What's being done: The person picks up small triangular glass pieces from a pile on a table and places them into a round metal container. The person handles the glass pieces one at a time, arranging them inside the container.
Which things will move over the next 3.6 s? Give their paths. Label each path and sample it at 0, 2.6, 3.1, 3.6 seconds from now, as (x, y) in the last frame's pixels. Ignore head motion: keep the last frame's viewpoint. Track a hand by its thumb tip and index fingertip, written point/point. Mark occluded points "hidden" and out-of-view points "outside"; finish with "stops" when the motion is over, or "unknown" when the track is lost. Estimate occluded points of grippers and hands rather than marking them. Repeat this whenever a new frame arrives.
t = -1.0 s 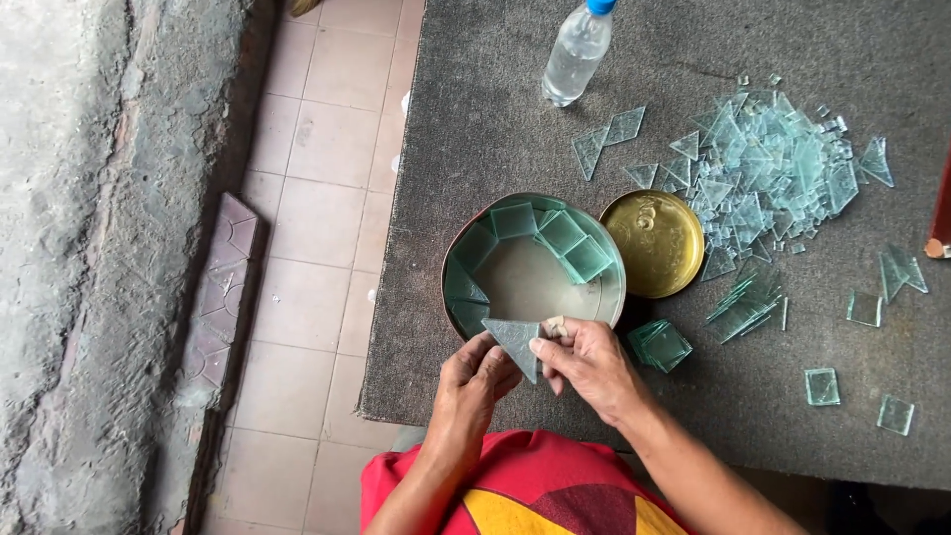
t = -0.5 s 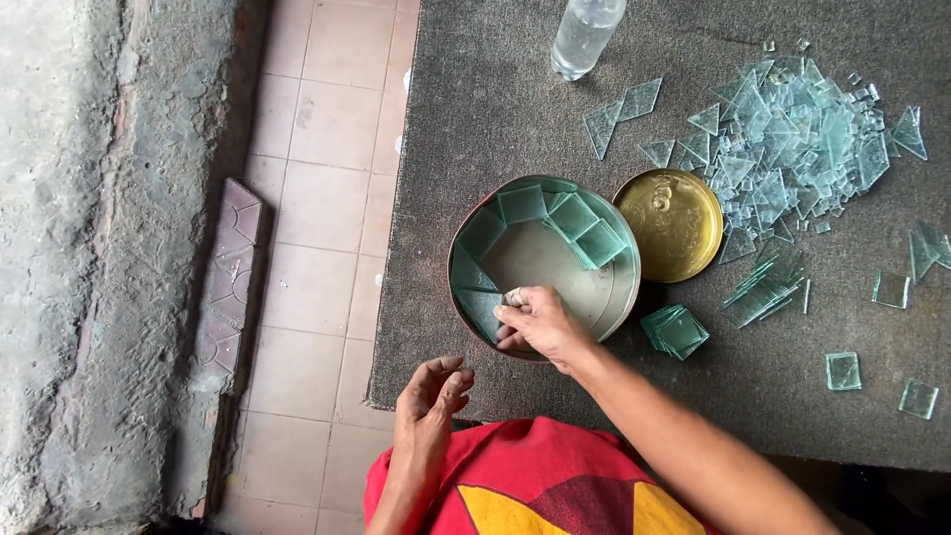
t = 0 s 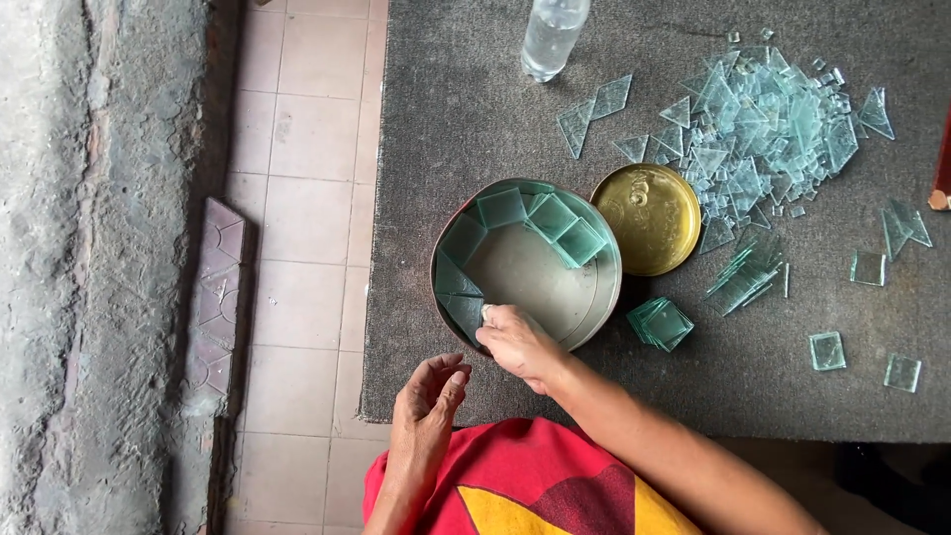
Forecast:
bunch of triangular glass pieces: hidden hidden (688, 277) (637, 309)
right hand: (491, 337)/(498, 339) (802, 193)/(801, 201) (730, 286)/(718, 291) (710, 326)/(698, 323)

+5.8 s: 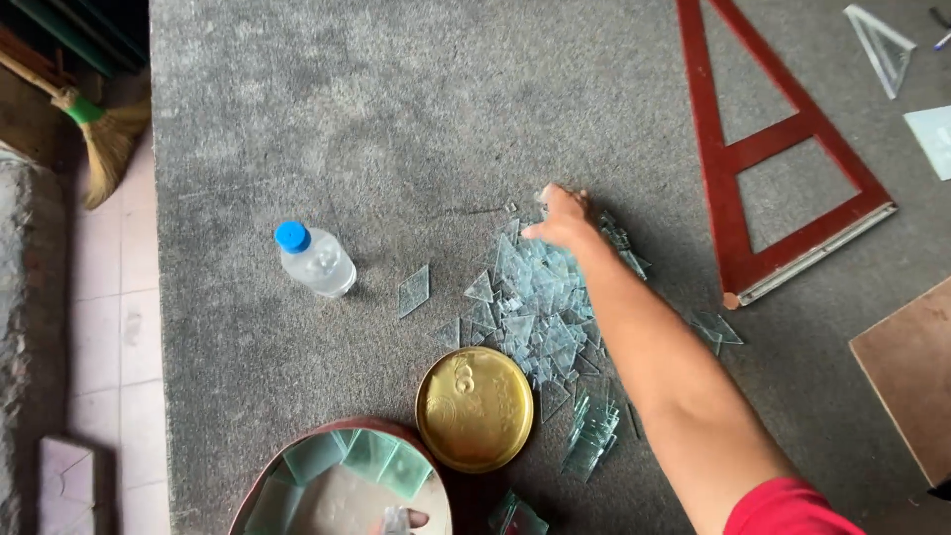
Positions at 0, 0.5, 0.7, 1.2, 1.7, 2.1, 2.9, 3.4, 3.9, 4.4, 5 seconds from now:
bunch of triangular glass pieces: outside (412, 525) (417, 519) (428, 497) (433, 427) (440, 459) (441, 491) (452, 487) (431, 480) (433, 491) (436, 500)
right hand: (525, 240)/(541, 210) (531, 209)/(534, 211) (516, 230)/(509, 228) (518, 268)/(512, 266) (506, 344)/(513, 340) (492, 436)/(492, 407) (461, 488)/(484, 445) (506, 449)/(505, 455) (447, 488)/(451, 469) (438, 524)/(448, 493) (444, 519)/(450, 508)

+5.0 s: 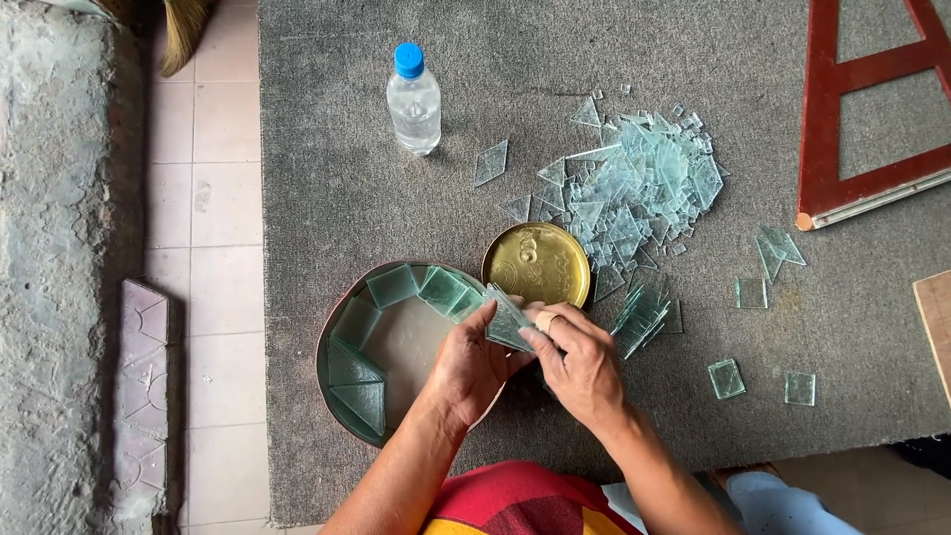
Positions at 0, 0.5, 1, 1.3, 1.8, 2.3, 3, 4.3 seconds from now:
bunch of triangular glass pieces: (507, 321) (509, 328) (521, 314) (513, 326) (451, 392) (344, 529) outside outside
triangular glass piece: hidden (551, 301) (532, 319) (540, 335) (542, 329) (386, 371) (395, 385) (363, 377)
left hand: (491, 301)/(519, 299) (506, 301)/(514, 295) (478, 277)/(537, 286) (517, 314)/(504, 301) (472, 405)/(478, 381) (332, 503)/(340, 469) (327, 531)/(333, 485) outside/(307, 497)
right hand: (519, 326)/(524, 321) (571, 311)/(567, 316) (529, 327)/(534, 328) (540, 338)/(550, 318) (561, 331)/(557, 341) (398, 365)/(400, 367) (402, 383)/(408, 381) (356, 392)/(364, 368)

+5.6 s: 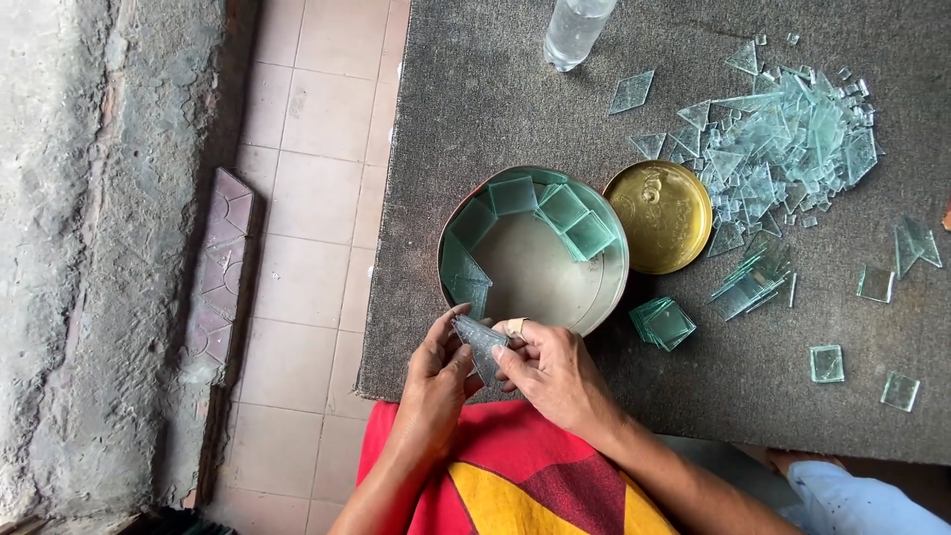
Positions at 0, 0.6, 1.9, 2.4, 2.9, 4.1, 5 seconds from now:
bunch of triangular glass pieces: (480, 345) (488, 296) (481, 290) (473, 296) (466, 302) (466, 302) hidden
left hand: (470, 348)/(470, 308) (454, 336)/(451, 318) (474, 313)/(484, 253) (506, 223)/(532, 189) (438, 308)/(405, 286) (444, 326)/(420, 289) (554, 274)/(550, 239)
right hand: (496, 353)/(487, 334) (498, 301)/(491, 290) (500, 310)/(499, 278) (808, 124)/(803, 136) (491, 266)/(511, 248) (473, 262)/(478, 252) (759, 109)/(771, 82)

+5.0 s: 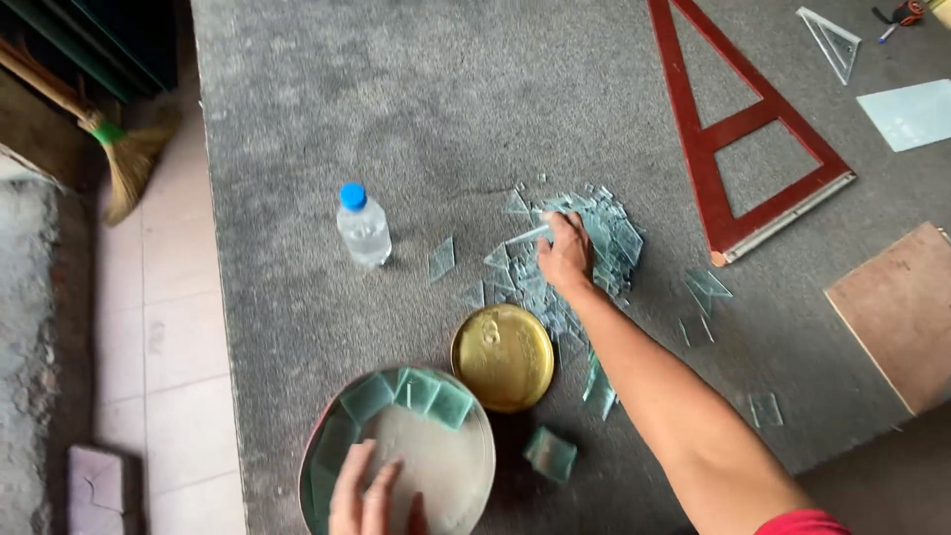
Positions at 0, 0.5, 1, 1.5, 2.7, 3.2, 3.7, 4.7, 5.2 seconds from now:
diamond-shaped glass piece: (441, 259) (451, 257) (491, 283) (534, 295) (446, 289) stops
small bunch of glass triangles: hidden hidden hidden hidden hidden (530, 207) (487, 232) (467, 269) (456, 355)
clear glass triangles: hidden hidden hidden hidden (672, 263) (602, 205) (562, 196) (511, 211) (490, 325)
left hand: (416, 487)/(398, 458) (451, 261)/(434, 241) (498, 284)/(500, 284) (540, 286)/(533, 290) (563, 220)/(561, 217) (530, 213)/(526, 212) (475, 222)/(483, 227) (449, 247)/(477, 238) (426, 324)/(467, 310)
right hand: (543, 243)/(541, 223) (576, 245)/(575, 245) (577, 291)/(578, 281) (555, 306)/(553, 302) (666, 262)/(667, 263) (600, 215)/(600, 204) (556, 203)/(564, 188) (507, 229)/(513, 215) (489, 341)/(484, 318)

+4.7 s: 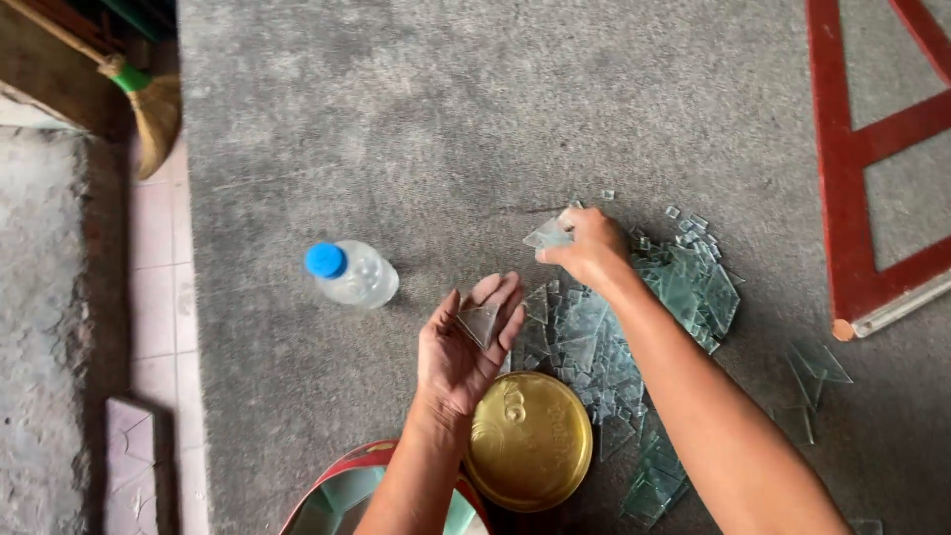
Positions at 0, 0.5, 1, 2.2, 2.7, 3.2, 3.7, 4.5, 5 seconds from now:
small bunch of glass triangles: (477, 324) (444, 466) outside outside outside outside outside outside outside
clear glass triangles: (548, 235) (494, 430) outside outside outside outside outside outside outside
left hand: (457, 290)/(496, 283) (406, 422)/(466, 402) outside outside outside outside outside outside outside
right hand: (540, 261)/(551, 238) (489, 458)/(489, 413) outside outside outside outside outside outside outside

